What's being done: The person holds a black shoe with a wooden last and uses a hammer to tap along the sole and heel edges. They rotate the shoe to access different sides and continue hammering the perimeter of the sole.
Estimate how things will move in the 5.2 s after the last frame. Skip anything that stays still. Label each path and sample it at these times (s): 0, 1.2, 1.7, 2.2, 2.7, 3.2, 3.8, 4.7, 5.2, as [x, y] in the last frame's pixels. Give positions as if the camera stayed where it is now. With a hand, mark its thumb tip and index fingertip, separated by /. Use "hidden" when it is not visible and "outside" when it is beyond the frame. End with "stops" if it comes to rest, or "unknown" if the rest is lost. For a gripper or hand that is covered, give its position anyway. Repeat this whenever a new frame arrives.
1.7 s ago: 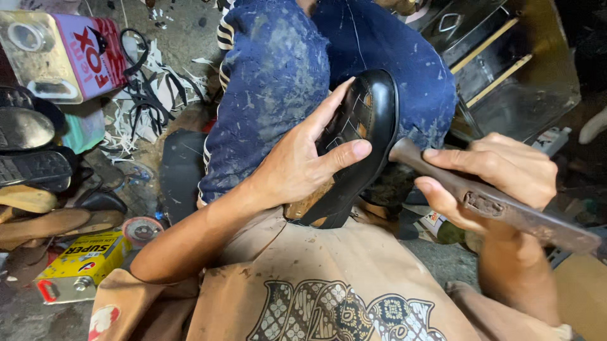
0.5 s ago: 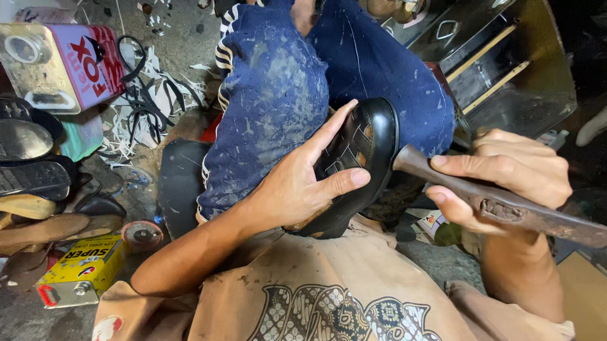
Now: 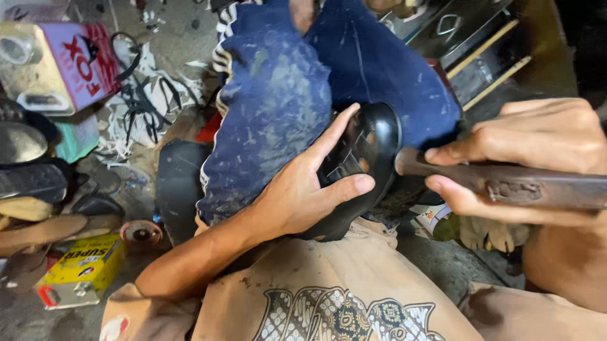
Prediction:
black shoe on a wooden last: [353, 174] [359, 171] [380, 193] [359, 170] [365, 173] [362, 196] [360, 195] [367, 213] [358, 197]
cobbler's hammer: [514, 189] [534, 167] outside [517, 274] [530, 298] [551, 332] [536, 303] [528, 307] [533, 289]
left hand: [367, 183]/[357, 107] [370, 182]/[365, 106] [389, 254]/[387, 115] [404, 192]/[380, 125] [383, 205]/[390, 139] [404, 230]/[392, 162] [384, 225]/[390, 167] [410, 248]/[402, 185] [410, 253]/[396, 185]
right hand: [427, 186]/[439, 166] [452, 160]/[459, 135] [530, 183]/[529, 146] [461, 243]/[474, 214] [449, 258]/[466, 231] [448, 298]/[455, 261] [451, 269]/[461, 241] [458, 280]/[467, 248] [446, 265]/[454, 241]

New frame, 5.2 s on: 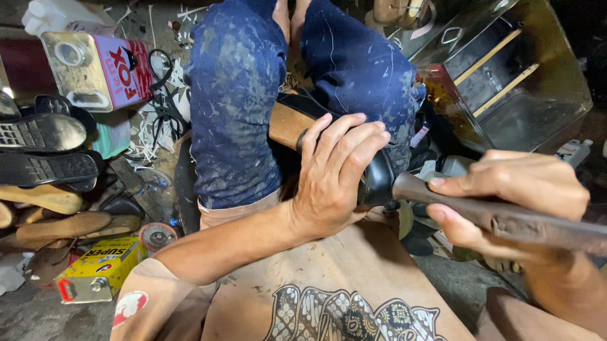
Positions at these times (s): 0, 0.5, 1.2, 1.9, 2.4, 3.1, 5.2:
black shoe on a wooden last: [349, 156] [322, 150] [336, 143] [331, 137] [331, 132] [321, 150] [319, 150]
cobbler's hammer: [517, 224] [582, 150] [461, 273] [473, 253] [449, 243] [505, 170] [480, 167]
left hand: [398, 204]/[384, 142] [285, 168]/[299, 145] [324, 121]/[324, 104] [323, 125]/[301, 107] [327, 124]/[305, 115] [339, 184]/[285, 117] [323, 184]/[314, 143]
right hand: [432, 211]/[439, 189] [568, 167]/[554, 170] [408, 245]/[421, 223] [413, 230]/[424, 208] [389, 224]/[399, 212] [475, 179]/[472, 180] [443, 172]/[418, 187]

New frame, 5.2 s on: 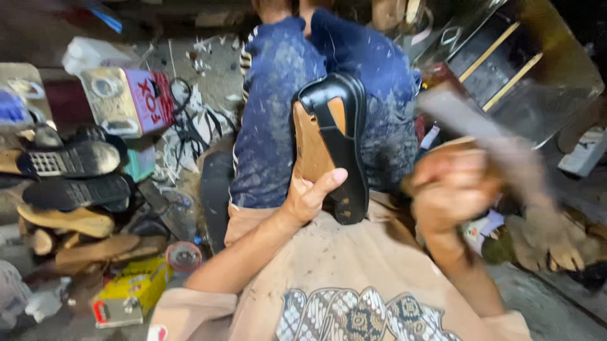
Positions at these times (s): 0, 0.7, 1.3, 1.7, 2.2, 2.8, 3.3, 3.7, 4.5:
black shoe on a wooden last: [332, 147] [333, 147] [303, 131] [308, 134] [302, 128] [297, 131] [296, 141] [303, 132] [313, 138]
cobbler's hammer: [488, 144] [463, 166] [523, 157] [496, 141] [512, 156] [454, 157] [474, 159] [543, 157] [539, 129]
left hand: [338, 178]/[327, 141] [336, 172]/[325, 142] [319, 173]/[311, 142] [326, 160]/[309, 134] [318, 160]/[318, 145] [314, 157]/[312, 146] [365, 151]/[334, 113] [365, 146]/[332, 115] [371, 152]/[341, 113]
right hand: [452, 153]/[430, 171] [435, 173]/[423, 200] [490, 169]/[471, 178] [463, 163]/[457, 146] [421, 171]/[433, 127] [459, 180]/[444, 181] [440, 173]/[446, 152] [487, 179]/[502, 160] [503, 138]/[482, 140]

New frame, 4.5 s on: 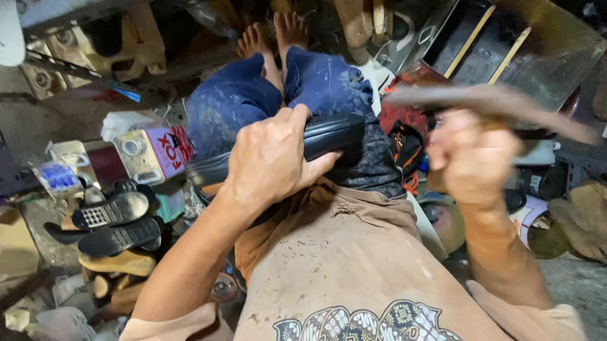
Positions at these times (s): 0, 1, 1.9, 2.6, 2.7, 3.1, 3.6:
black shoe on a wooden last: [280, 154] [331, 182] [332, 172] [343, 168] [323, 170] [313, 163] [311, 170]
cobbler's hammer: [488, 104] [501, 135] [503, 107] [459, 97] [470, 84] [415, 46] [374, 9]
left hand: [336, 158]/[300, 128] [384, 179]/[366, 150] [379, 176]/[361, 147] [372, 167]/[360, 139] [348, 155]/[346, 132] [311, 132]/[323, 126] [312, 138]/[315, 138]
right hand: [455, 121]/[442, 126] [468, 162]/[467, 120] [470, 148]/[458, 140] [439, 122]/[443, 140] [448, 108]/[446, 122] [418, 76]/[416, 107] [377, 34]/[399, 56]

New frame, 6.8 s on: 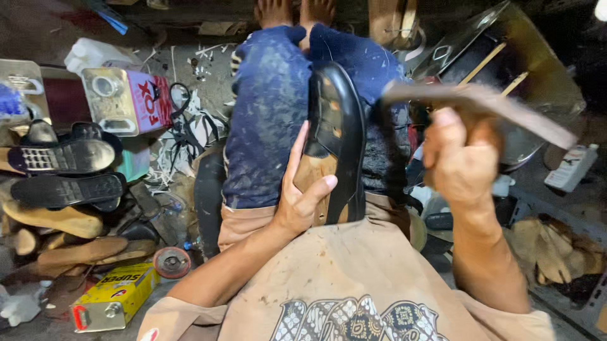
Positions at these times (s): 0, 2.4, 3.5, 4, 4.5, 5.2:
black shoe on a wooden last: [334, 147] [342, 132] [337, 125] [332, 130] [339, 135] [357, 142]
cobbler's hammer: [476, 102] [441, 108] [470, 142] [479, 173] [472, 200] [534, 183]
left hand: [332, 179]/[306, 126] [327, 145]/[303, 107] [321, 134]/[303, 102] [309, 125]/[327, 114] [309, 112]/[324, 112] [354, 173]/[343, 140]
right hand: [444, 117]/[447, 123] [465, 112]/[446, 120] [431, 166]/[428, 160] [452, 186]/[443, 183] [438, 203]/[438, 200] [488, 187]/[474, 192]

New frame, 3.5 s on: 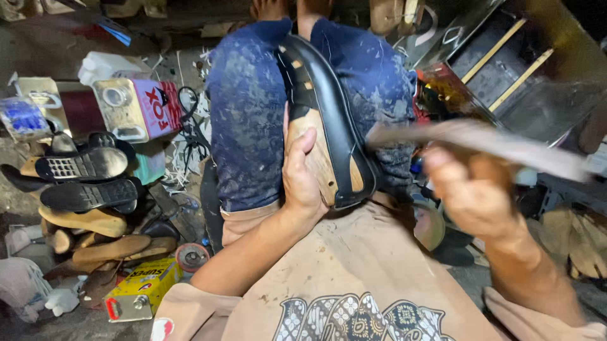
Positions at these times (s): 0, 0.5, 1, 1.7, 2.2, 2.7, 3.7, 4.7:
black shoe on a wooden last: [327, 125] [325, 130] [332, 134] [340, 145] [337, 143] [332, 127] [308, 132] [308, 142]
cobbler's hammer: [469, 137] [480, 170] [473, 199] [535, 183] [499, 137] [458, 166] [537, 214] [476, 130]
left hand: [308, 137]/[293, 103] [300, 127]/[319, 113] [298, 113]/[316, 111] [341, 176]/[324, 144] [339, 173]/[324, 141] [335, 149]/[319, 110] [233, 142]/[222, 117] [250, 145]/[239, 128]
right hand: [427, 164]/[425, 157] [452, 184]/[440, 182] [436, 202]/[438, 199] [483, 188]/[471, 192] [446, 160]/[438, 160] [426, 167]/[432, 161] [488, 226]/[466, 216] [497, 161]/[496, 171]

